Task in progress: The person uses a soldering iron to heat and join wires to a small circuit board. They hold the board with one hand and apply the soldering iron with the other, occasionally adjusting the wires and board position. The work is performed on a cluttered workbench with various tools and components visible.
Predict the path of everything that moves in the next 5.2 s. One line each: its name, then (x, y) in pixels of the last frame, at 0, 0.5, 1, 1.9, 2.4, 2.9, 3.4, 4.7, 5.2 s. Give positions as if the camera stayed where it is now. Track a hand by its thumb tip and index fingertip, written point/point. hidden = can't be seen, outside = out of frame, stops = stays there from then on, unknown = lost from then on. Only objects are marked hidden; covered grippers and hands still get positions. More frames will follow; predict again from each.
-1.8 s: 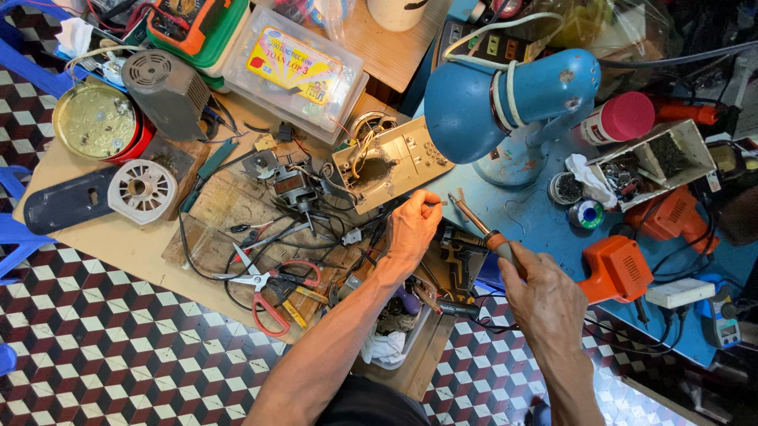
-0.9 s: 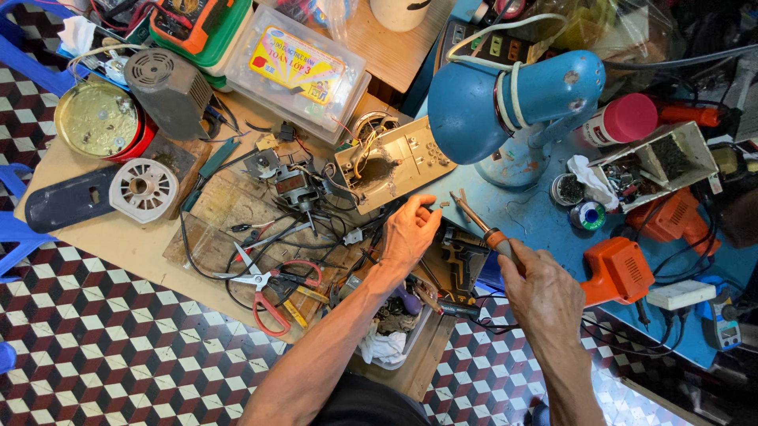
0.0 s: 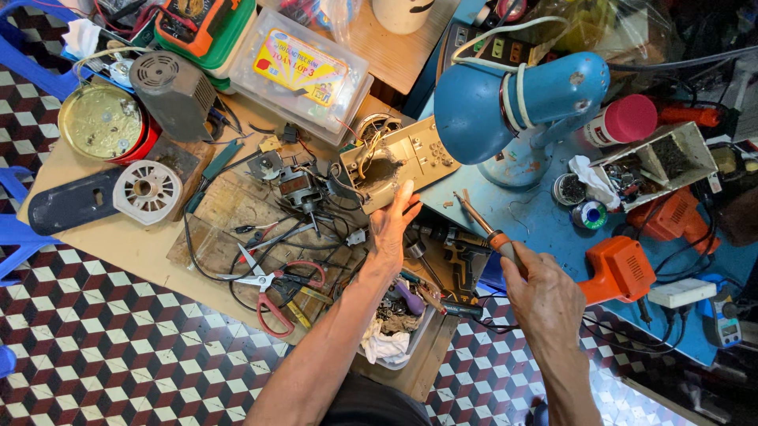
orange-handled soldering iron: (500, 243) (500, 243) (493, 244) (517, 216) (508, 197) stops
beige plastic appliance housing with wires: (400, 163) (401, 161) (400, 158) (400, 145) stops
left hand: (408, 188)/(405, 181) (398, 176)/(398, 169) (390, 175)/(398, 168) (387, 155)/(386, 167) (389, 158)/(390, 166) (388, 158)/(387, 166) (387, 161)/(380, 170) (385, 166)/(384, 170) (384, 165)/(391, 174)
right hand: (505, 263)/(515, 245) (505, 263)/(515, 244) (496, 262)/(506, 245) (528, 233)/(535, 224) (527, 213)/(542, 206) (524, 205)/(541, 196) (534, 198)/(544, 192) (523, 205)/(533, 199) (527, 207)/(537, 201)

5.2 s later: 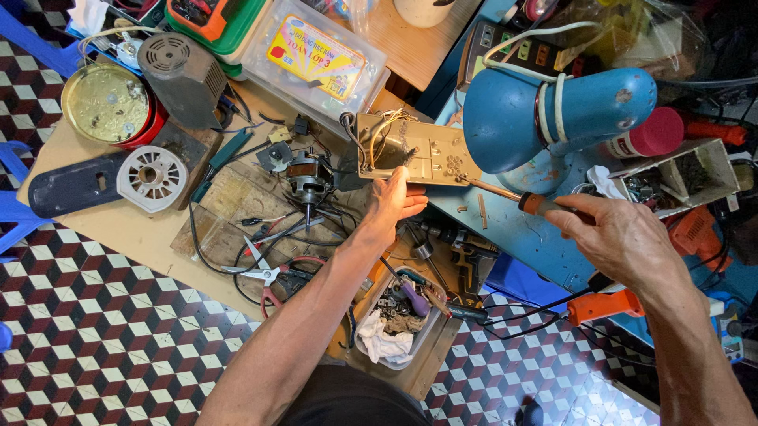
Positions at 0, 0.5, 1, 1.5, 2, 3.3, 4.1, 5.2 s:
orange-handled soldering iron: (532, 204) (560, 230) (526, 260) (530, 262) (567, 262) (529, 217) (538, 222) (508, 197)
beige plastic appliance housing with wires: (418, 153) (420, 163) (429, 175) (429, 175) (429, 175) (422, 153) stops
left hand: (401, 166)/(406, 174) (413, 184)/(413, 188) (514, 280)/(519, 279) (533, 274)/(541, 283) (474, 263)/(463, 206) (387, 190)/(403, 111) (385, 190)/(405, 109) (391, 197)/(404, 116)
right hand: (551, 220)/(560, 213) (575, 251)/(591, 232) (537, 293)/(554, 276) (509, 358)/(512, 347) (581, 281)/(585, 267) (549, 221)/(559, 222) (561, 227)/(564, 230) (513, 210)/(528, 205)

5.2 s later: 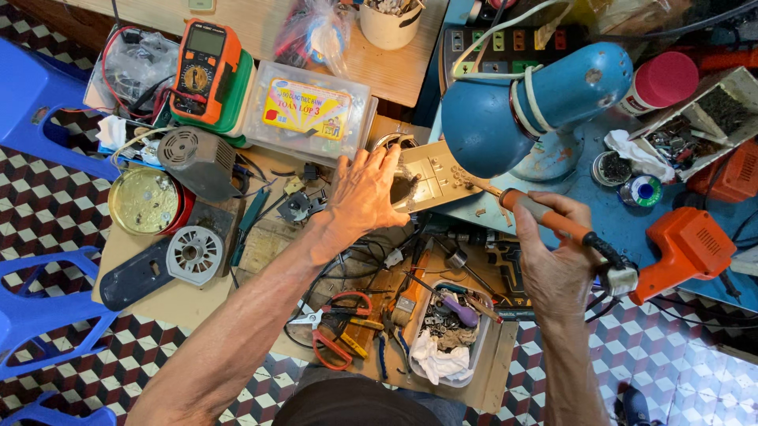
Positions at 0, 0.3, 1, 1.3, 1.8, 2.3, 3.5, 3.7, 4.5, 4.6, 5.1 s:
orange-handled soldering iron: (512, 199) (506, 202) (504, 202) (521, 204) (522, 199) (504, 202) (513, 207) (512, 210) (505, 220) (507, 220) (510, 226)
right hand: (520, 212)/(534, 202) (509, 211)/(518, 209) (510, 209)/(524, 205) (534, 210)/(553, 202) (542, 194)/(558, 206) (516, 204)/(537, 209) (531, 205)/(544, 207) (529, 210)/(541, 214) (514, 226)/(530, 228) (516, 227)/(532, 229) (522, 233)/(534, 236)

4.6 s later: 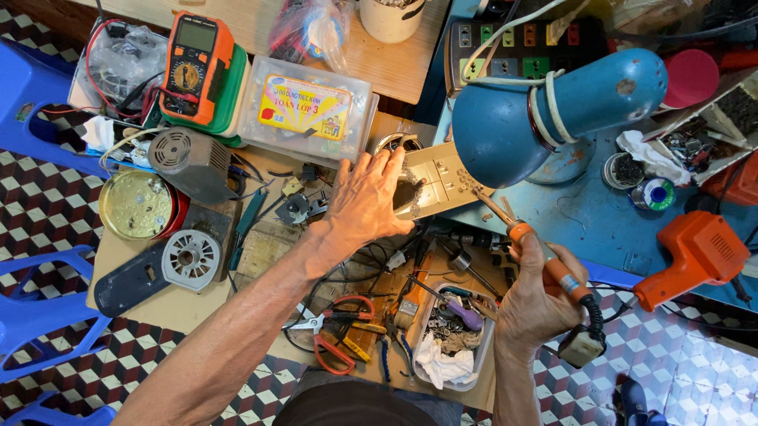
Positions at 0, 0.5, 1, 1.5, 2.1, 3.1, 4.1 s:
orange-handled soldering iron: (521, 233) (525, 239) (517, 235) (537, 248) (556, 206) (571, 198) (509, 264)
left hand: (408, 230)/(397, 145) (407, 228)/(397, 146) (415, 235)/(400, 151) (413, 226)/(400, 143) (407, 224)/(400, 142) (401, 221)/(399, 139) (401, 250)/(398, 150)
right hand: (531, 241)/(548, 243) (537, 248)/(550, 250) (526, 243)/(541, 245) (550, 257)/(560, 259) (584, 204)/(592, 206) (604, 190)/(609, 191) (514, 280)/(524, 280)

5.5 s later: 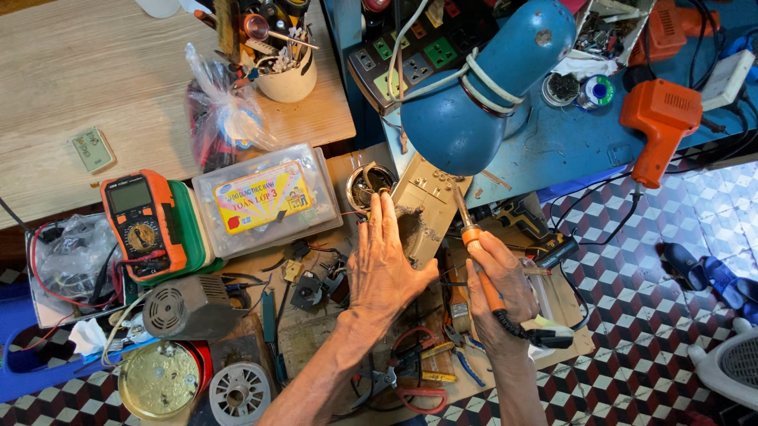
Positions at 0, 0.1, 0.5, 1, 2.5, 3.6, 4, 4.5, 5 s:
orange-handled soldering iron: (471, 238) (477, 235) (524, 231) (502, 222) (479, 233) (478, 225) (478, 225) (486, 234) (485, 215)
right hand: (471, 265)/(469, 254) (472, 266)/(465, 262) (538, 244)/(543, 254) (511, 234)/(514, 231) (472, 251)/(490, 244) (471, 247)/(488, 239) (472, 247)/(491, 239) (478, 257)/(495, 248) (481, 234)/(498, 224)

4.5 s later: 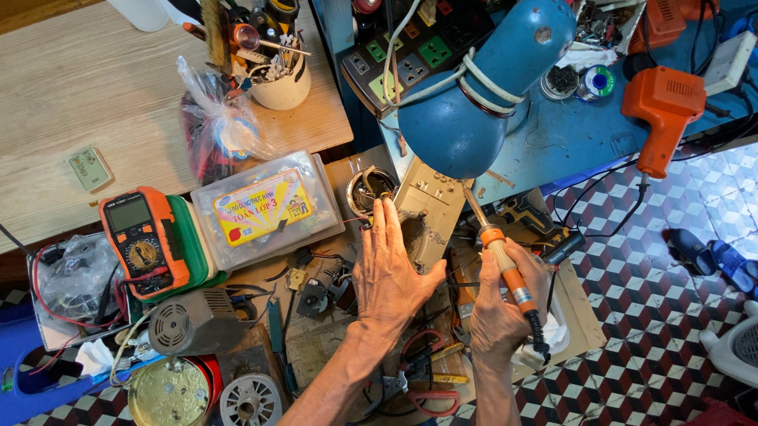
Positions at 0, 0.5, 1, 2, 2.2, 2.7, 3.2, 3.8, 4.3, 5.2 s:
orange-handled soldering iron: (491, 237) (490, 218) (507, 228) (548, 183) (547, 190) (541, 185) (551, 182) (549, 183) (549, 189) (551, 189)
left hand: (444, 267)/(382, 199) (443, 267)/(383, 200) (442, 266)/(381, 198) (424, 253)/(377, 178) stops
right hand: (484, 260)/(502, 250) (486, 238)/(503, 227) (505, 247)/(525, 236) (569, 195)/(576, 176) (573, 201)/(577, 183) (562, 199)/(566, 180) (573, 193)/(577, 175) (572, 192)/(577, 174) (572, 193)/(576, 179) (575, 190)/(577, 184)

